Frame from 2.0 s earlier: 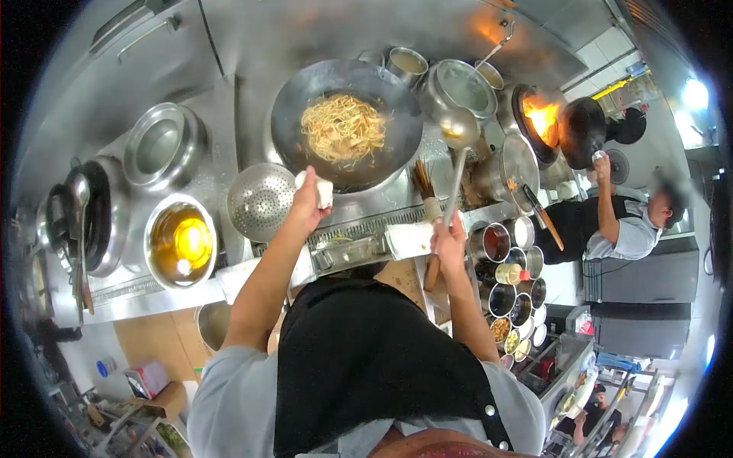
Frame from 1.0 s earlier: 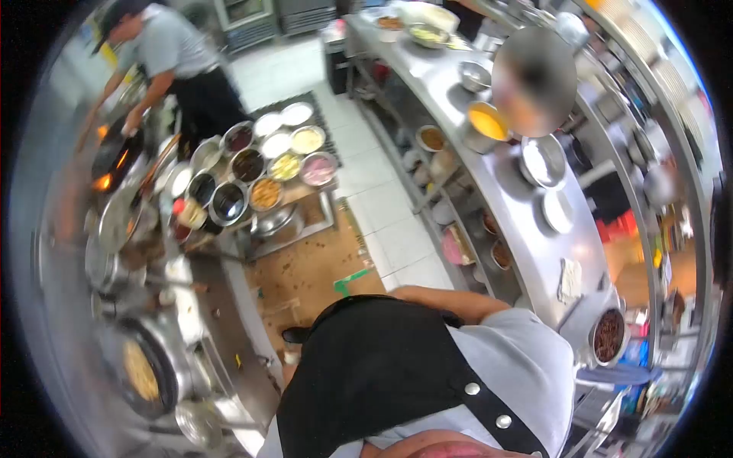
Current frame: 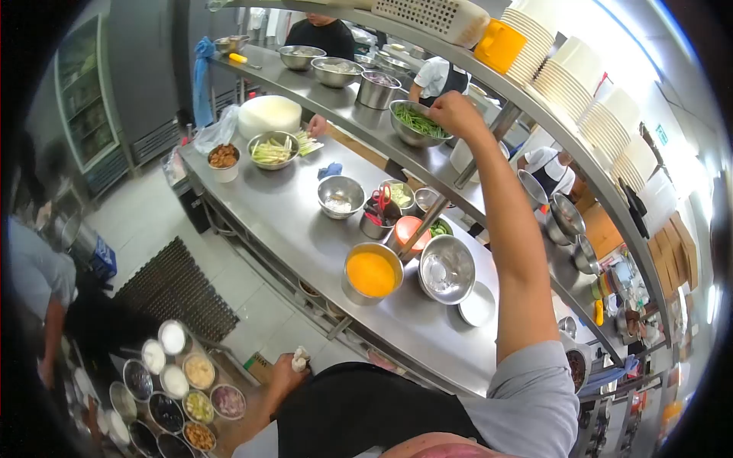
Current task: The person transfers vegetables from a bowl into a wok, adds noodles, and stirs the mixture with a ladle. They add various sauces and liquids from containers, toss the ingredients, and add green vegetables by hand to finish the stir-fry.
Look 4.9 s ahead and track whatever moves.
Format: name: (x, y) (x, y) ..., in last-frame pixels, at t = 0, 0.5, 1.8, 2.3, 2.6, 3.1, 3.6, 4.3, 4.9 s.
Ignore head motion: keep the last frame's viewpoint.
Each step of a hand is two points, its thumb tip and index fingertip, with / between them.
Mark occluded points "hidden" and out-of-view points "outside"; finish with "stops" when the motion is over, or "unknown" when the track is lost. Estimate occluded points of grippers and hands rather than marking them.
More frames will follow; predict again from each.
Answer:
small white cloth: (300, 358) (287, 325) (284, 342) (310, 409) (316, 438) outside outside outside hidden
handful of green vegetables: (421, 123) (418, 121) (415, 120) (429, 119) (437, 115) (361, 107) hidden hidden hidden
left hand: (308, 372)/(297, 358) (294, 338)/(283, 322) (294, 353)/(279, 339) (323, 415)/(303, 409) (329, 442)/(310, 439) outside outside outside unknown
right hand: (428, 115)/(435, 111) (409, 116)/(418, 112) (422, 127)/(431, 124) (426, 108)/(428, 110) (430, 97)/(430, 104) (358, 94)/(353, 100) unknown

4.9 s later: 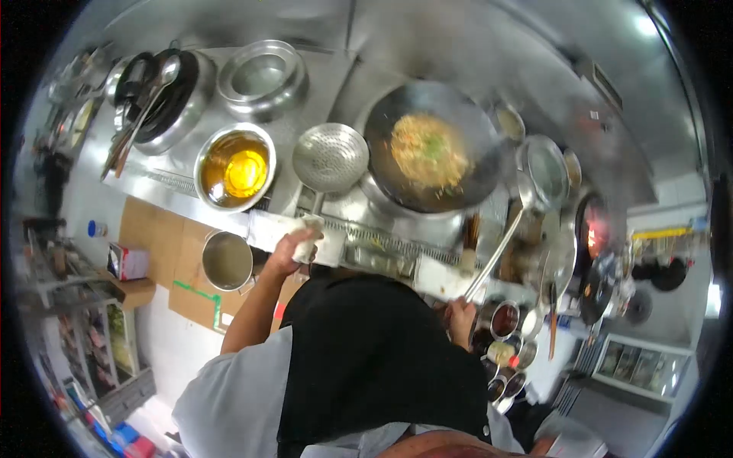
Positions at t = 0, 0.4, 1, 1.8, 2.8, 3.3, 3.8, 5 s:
long metal ladle with wooden handle: (502, 245) (310, 65) (278, 88) (350, 54) (247, 44) (250, 79) (322, 22) (302, 63)
small white cloth: (307, 239) (275, 241) (269, 158) (259, 236) (215, 248) (227, 265) (255, 310) (213, 253)
perforated metal skimmer: (330, 158) (330, 158) (312, 107) (308, 153) (325, 177) stops
left hand: (310, 236)/(319, 233) (282, 235)/(285, 238) (277, 152)/(284, 154) (264, 244)/(268, 237) (227, 254)/(217, 246) (236, 273)/(229, 270) (263, 319)/(253, 314) (221, 260)/(214, 255)
right hand: (452, 300)/(454, 302) (327, 111)/(334, 87) (298, 110)/(288, 109) (349, 107)/(356, 86) (270, 69)/(273, 46) (264, 80)/(257, 86) (323, 60)/(338, 42) (300, 77)/(301, 81)

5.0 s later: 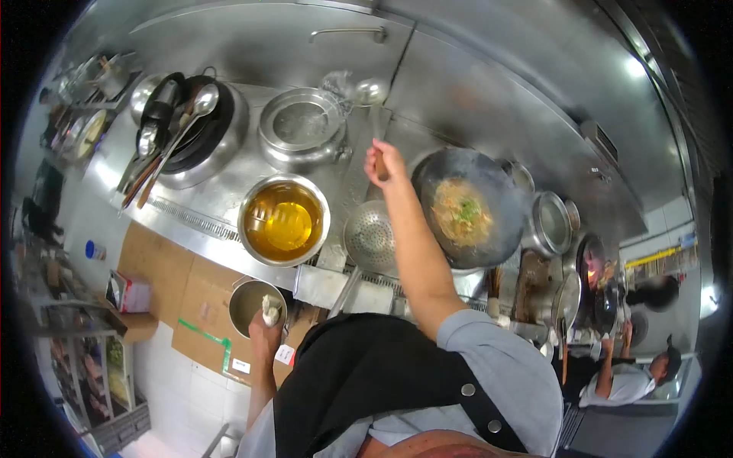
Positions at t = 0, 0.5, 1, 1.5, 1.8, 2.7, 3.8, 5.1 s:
large black wok: (467, 207) (467, 207) (462, 216) (474, 222) (482, 230) (481, 215) (480, 242) (484, 216)
long metal ladle with wooden handle: (376, 128) (506, 248) (491, 263) (505, 286) (499, 302) (493, 239) (501, 275) (505, 289)
small white cloth: (271, 309) (389, 272) (423, 262) (442, 275) (451, 275) (414, 284) (415, 294) (440, 248)
handful of green vegetables: (466, 211) (466, 211) (460, 233) hidden hidden hidden hidden hidden
stir-fried noodles: (462, 212) (462, 212) (456, 217) (462, 223) (467, 233) (467, 204) (469, 230) (476, 215)
left hand: (282, 317)/(271, 311) (398, 268)/(398, 268) (431, 267)/(430, 265) (449, 272)/(451, 271) (456, 278)/(456, 277) (420, 289)/(419, 287) (428, 286)/(426, 285) (449, 242)/(444, 248)
right hand: (373, 142)/(370, 145) (495, 270)/(510, 256) (487, 300)/(497, 283) (506, 320)/(511, 299) (509, 338)/(508, 316) (489, 279)/(497, 258) (497, 317)/(505, 293) (509, 331)/(515, 308)

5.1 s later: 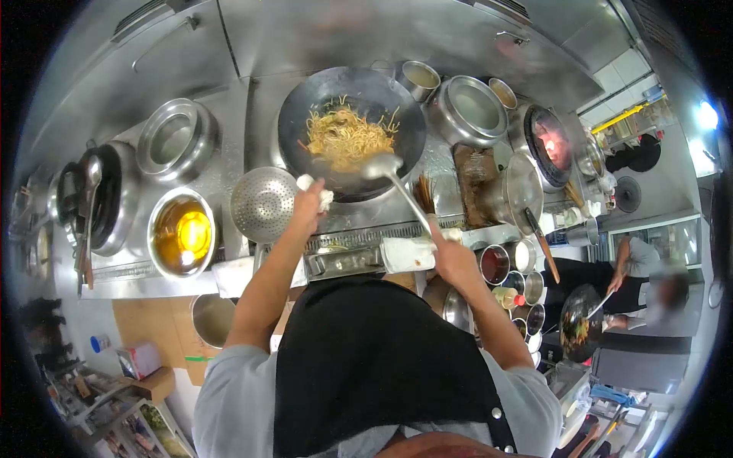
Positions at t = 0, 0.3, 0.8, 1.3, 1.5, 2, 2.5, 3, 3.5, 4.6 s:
large black wok: (352, 134) (352, 132) (352, 132) (345, 165) (353, 155) (349, 155) (347, 138) (352, 131) (352, 131) (339, 164)
long metal ladle with wooden handle: (412, 206) (401, 197) (381, 147) (400, 180) (382, 228) (383, 230) (398, 204) (423, 150) (402, 131) (395, 201)
small white cloth: (316, 191) (289, 247) (311, 231) (307, 253) (311, 217) (311, 224) (313, 204) (303, 239) (298, 255) (300, 247)
stir-fried noodles: (349, 136) (351, 127) (351, 133) (362, 151) (360, 174) (354, 163) (349, 133) (349, 134) (349, 134) (352, 144)
left hand: (321, 180)/(322, 189) (297, 245)/(299, 244) (304, 217)/(318, 223) (318, 248)/(318, 243) (319, 215)/(321, 214) (320, 221)/(321, 222) (320, 200)/(323, 203) (310, 234)/(313, 233) (302, 245)/(310, 246) (310, 243)/(310, 241)
right hand: (438, 254)/(436, 224) (428, 238)/(425, 210) (380, 161)/(388, 144) (413, 221)/(419, 191) (407, 271)/(402, 240) (408, 278)/(404, 247) (415, 257)/(422, 225) (430, 188)/(437, 166) (404, 161)/(412, 138) (405, 247)/(412, 214)

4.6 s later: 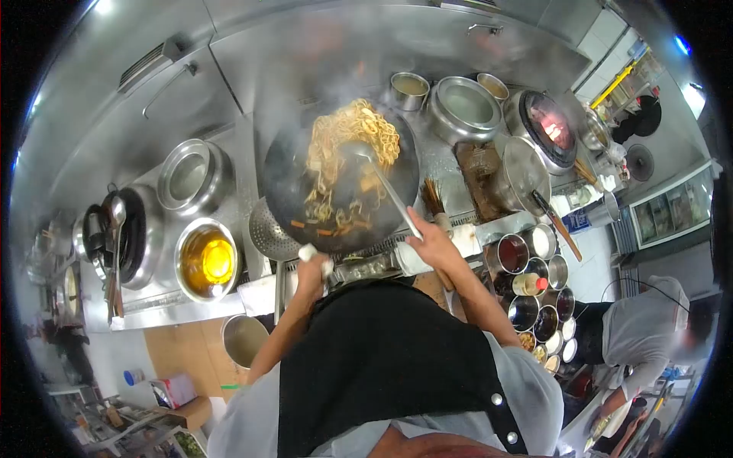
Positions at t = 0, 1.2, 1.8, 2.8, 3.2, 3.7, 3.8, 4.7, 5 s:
large black wok: (341, 176) (349, 146) (349, 146) (352, 156) (346, 159) (346, 147) stops
long metal ladle with wooden handle: (393, 199) (412, 152) (394, 135) (387, 209) (381, 225) (404, 218) (401, 221) (393, 146) (355, 181)
small white cloth: (315, 258) (311, 267) (299, 281) (324, 220) (321, 217) (326, 209) (327, 203) (301, 274) (326, 225)
stir-fried noodles: (348, 156) (345, 151) (345, 151) (357, 165) (345, 178) (344, 155) stops
left hand: (324, 252)/(323, 251) (320, 269)/(321, 265) (300, 272)/(307, 273) (328, 215)/(331, 215) (328, 211)/(328, 211) (329, 202)/(330, 204) (330, 195)/(334, 199) (308, 271)/(308, 268) (316, 207)/(330, 216)
right hand: (410, 241)/(411, 209) (414, 182)/(422, 159) (398, 162)/(403, 142) (408, 247)/(406, 216) (412, 264)/(405, 236) (435, 266)/(431, 235) (437, 265)/(429, 235) (399, 178)/(401, 156) (377, 210)/(372, 183)

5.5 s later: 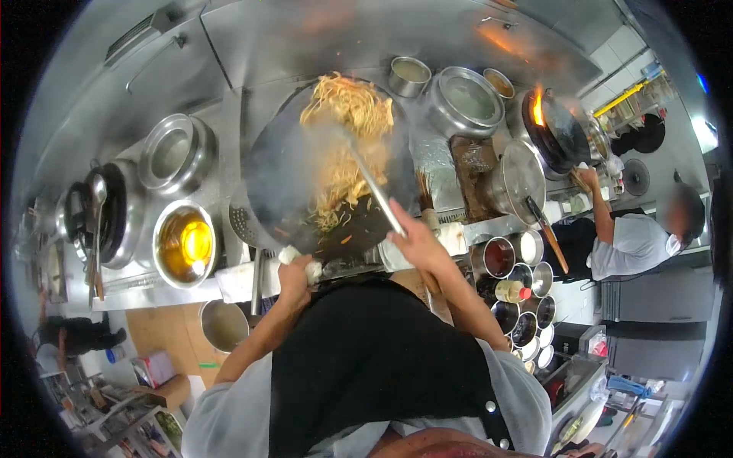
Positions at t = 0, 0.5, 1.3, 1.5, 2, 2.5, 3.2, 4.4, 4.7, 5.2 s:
large black wok: (330, 174) (324, 170) (335, 132) (337, 131) (337, 131) (336, 133) (329, 170) (337, 132) stops
long metal ladle with wooden handle: (369, 181) (367, 211) (390, 216) (390, 172) (404, 133) (374, 183) (387, 194) (414, 147) (381, 165) (381, 168)
small white cloth: (300, 262) (299, 255) (312, 194) (302, 221) (301, 242) (314, 196) (299, 260) (300, 248) (281, 291) (277, 290)
stir-fried noodles: (347, 143) (326, 152) (334, 139) (334, 133) (334, 133) (338, 146) (336, 149) (339, 134) (331, 137) (321, 140)
left hand: (305, 249)/(309, 246) (307, 244)/(308, 240) (315, 184)/(319, 190) (302, 209)/(307, 210) (296, 229)/(310, 233) (319, 191)/(321, 192) (307, 254)/(309, 253) (310, 249)/(309, 243) (294, 291)/(294, 290) (285, 287)/(287, 284)
right hand: (391, 231)/(394, 196) (390, 259)/(391, 222) (421, 263)/(416, 232) (409, 223)/(409, 194) (410, 163)/(417, 141) (393, 224)/(393, 195) (400, 241)/(406, 210) (418, 183)/(426, 159) (392, 200)/(396, 176) (396, 207)/(396, 182)

